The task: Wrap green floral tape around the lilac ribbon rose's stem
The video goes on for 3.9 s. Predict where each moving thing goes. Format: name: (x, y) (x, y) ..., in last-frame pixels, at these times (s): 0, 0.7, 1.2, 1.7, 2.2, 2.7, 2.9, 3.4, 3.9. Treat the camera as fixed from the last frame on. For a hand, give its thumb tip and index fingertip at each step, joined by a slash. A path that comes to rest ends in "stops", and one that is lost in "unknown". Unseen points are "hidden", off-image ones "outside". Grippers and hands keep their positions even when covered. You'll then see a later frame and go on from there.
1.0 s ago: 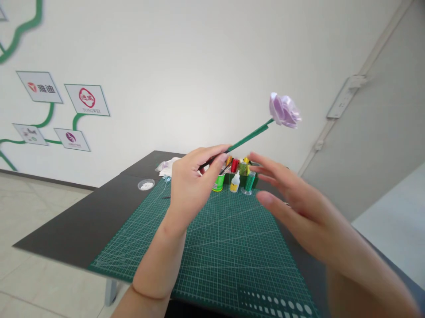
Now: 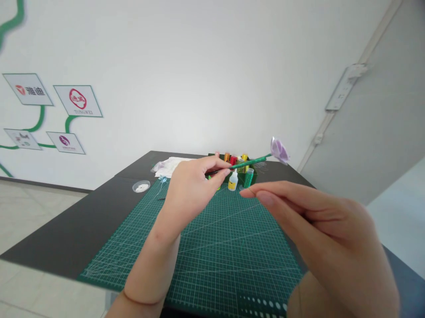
lilac ribbon rose with green-wrapped stem: (258, 161) (277, 240) (301, 260) (287, 159) (251, 137) (257, 142) (254, 142) (242, 139) (249, 166)
left hand: (226, 171)/(234, 171) (237, 223)/(241, 229) (242, 234)/(246, 240) (218, 181)/(237, 170) (211, 161)/(218, 154) (216, 164)/(226, 154) (217, 162)/(225, 153) (213, 158)/(218, 152) (221, 176)/(227, 176)
right hand: (257, 193)/(239, 196) (297, 172)/(278, 170) (276, 166)/(260, 165) (243, 176)/(234, 179) (250, 160)/(251, 161) (232, 172)/(225, 162) (223, 175)/(218, 169) (227, 173)/(217, 175) (256, 174)/(244, 174)

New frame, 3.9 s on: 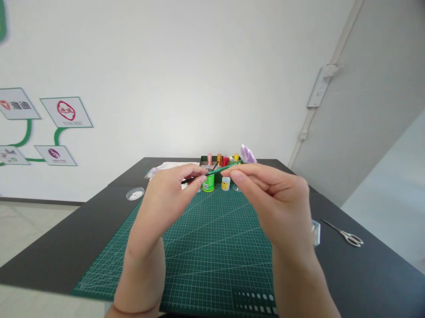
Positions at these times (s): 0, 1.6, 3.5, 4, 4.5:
lilac ribbon rose with green-wrapped stem: (229, 166) (200, 134) (217, 140) (206, 137) (227, 143)
left hand: (204, 177)/(210, 177) (180, 157)/(185, 149) (194, 158)/(202, 154) (186, 156)/(193, 150) (199, 163)/(208, 159)
right hand: (230, 173)/(221, 174) (222, 185)/(219, 192) unknown

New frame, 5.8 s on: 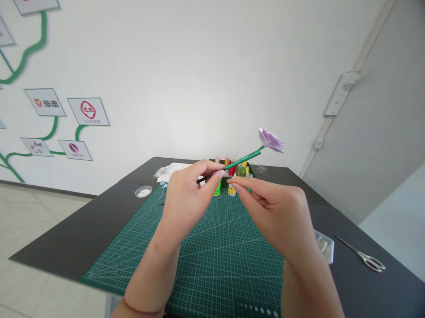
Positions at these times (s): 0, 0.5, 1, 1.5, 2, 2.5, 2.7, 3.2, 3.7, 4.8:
lilac ribbon rose with green-wrapped stem: (249, 157) (251, 159) (254, 167) (266, 219) (298, 250) (299, 238) (258, 253) (226, 246) (218, 146) (244, 149)
left hand: (221, 173)/(227, 171) (222, 174)/(230, 173) (224, 179)/(230, 179) (231, 211)/(235, 216) (245, 236)/(250, 240) (238, 227)/(253, 228) (226, 231)/(228, 245) (203, 223)/(212, 236) (202, 165)/(205, 160) (220, 167)/(225, 159)
right hand: (237, 186)/(225, 188) (241, 192)/(231, 199) (247, 196)/(232, 195) (279, 187)/(277, 180) (265, 175)/(258, 171) (252, 178)/(244, 176) (255, 184)/(249, 189) (283, 188)/(280, 196) (290, 174)/(282, 175) (234, 177)/(223, 173)

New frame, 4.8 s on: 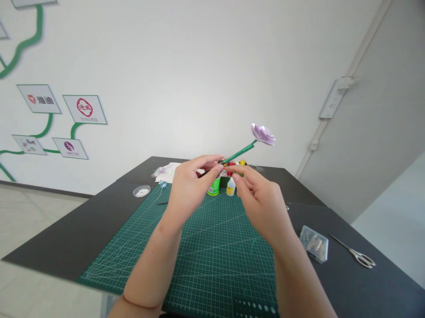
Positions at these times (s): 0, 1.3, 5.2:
lilac ribbon rose with green-wrapped stem: (245, 149) (262, 234) (231, 134)
left hand: (221, 166)/(226, 159) (231, 221)/(239, 225) (203, 160)/(207, 151)
right hand: (235, 176)/(224, 173) (270, 165)/(261, 163) (305, 237)/(290, 200)

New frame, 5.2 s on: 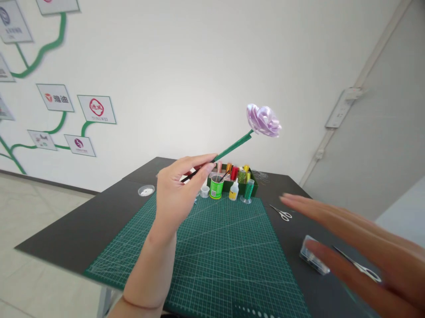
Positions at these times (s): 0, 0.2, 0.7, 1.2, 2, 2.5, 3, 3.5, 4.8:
lilac ribbon rose with green-wrapped stem: (240, 142) (258, 150) (266, 156) (256, 164) (271, 236) (292, 240) (248, 146) (231, 139) (259, 154)
left hand: (212, 165)/(216, 157) (223, 172)/(231, 161) (229, 175)/(240, 166) (226, 176)/(234, 174) (238, 223)/(241, 228) (244, 228)/(249, 232) (213, 169)/(219, 161) (215, 160)/(217, 152) (234, 171)/(238, 168)
right hand: (307, 243)/(293, 208) (229, 188)/(223, 154) (241, 177)/(231, 174) (247, 194)/(233, 193) (294, 192)/(299, 186) (262, 174)/(259, 167) (241, 194)/(232, 196) (269, 174)/(265, 179) (246, 176)/(238, 176)

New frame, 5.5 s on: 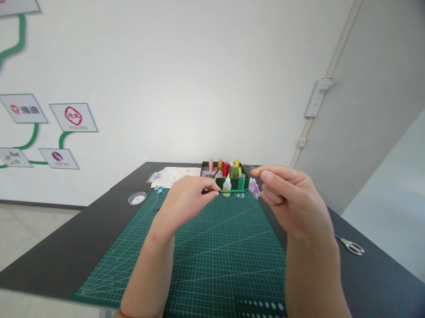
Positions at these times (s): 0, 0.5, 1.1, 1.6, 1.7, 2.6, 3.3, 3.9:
lilac ribbon rose with green-wrapped stem: (239, 191) (259, 234) (258, 179) (211, 136) (213, 136) (247, 152) (232, 156) (250, 217)
left hand: (214, 191)/(219, 197) (226, 223)/(229, 228) (212, 190)/(219, 183) (196, 157)/(196, 150) (198, 157)/(199, 152) (222, 170)/(229, 162) (212, 170)/(217, 168) (223, 208)/(228, 216)
right hand: (255, 174)/(251, 173) (272, 160)/(264, 156) (234, 166)/(225, 165) (222, 190)/(218, 197) (223, 182)/(224, 193) (224, 167)/(219, 168) (228, 172)/(222, 177) (269, 160)/(262, 157)

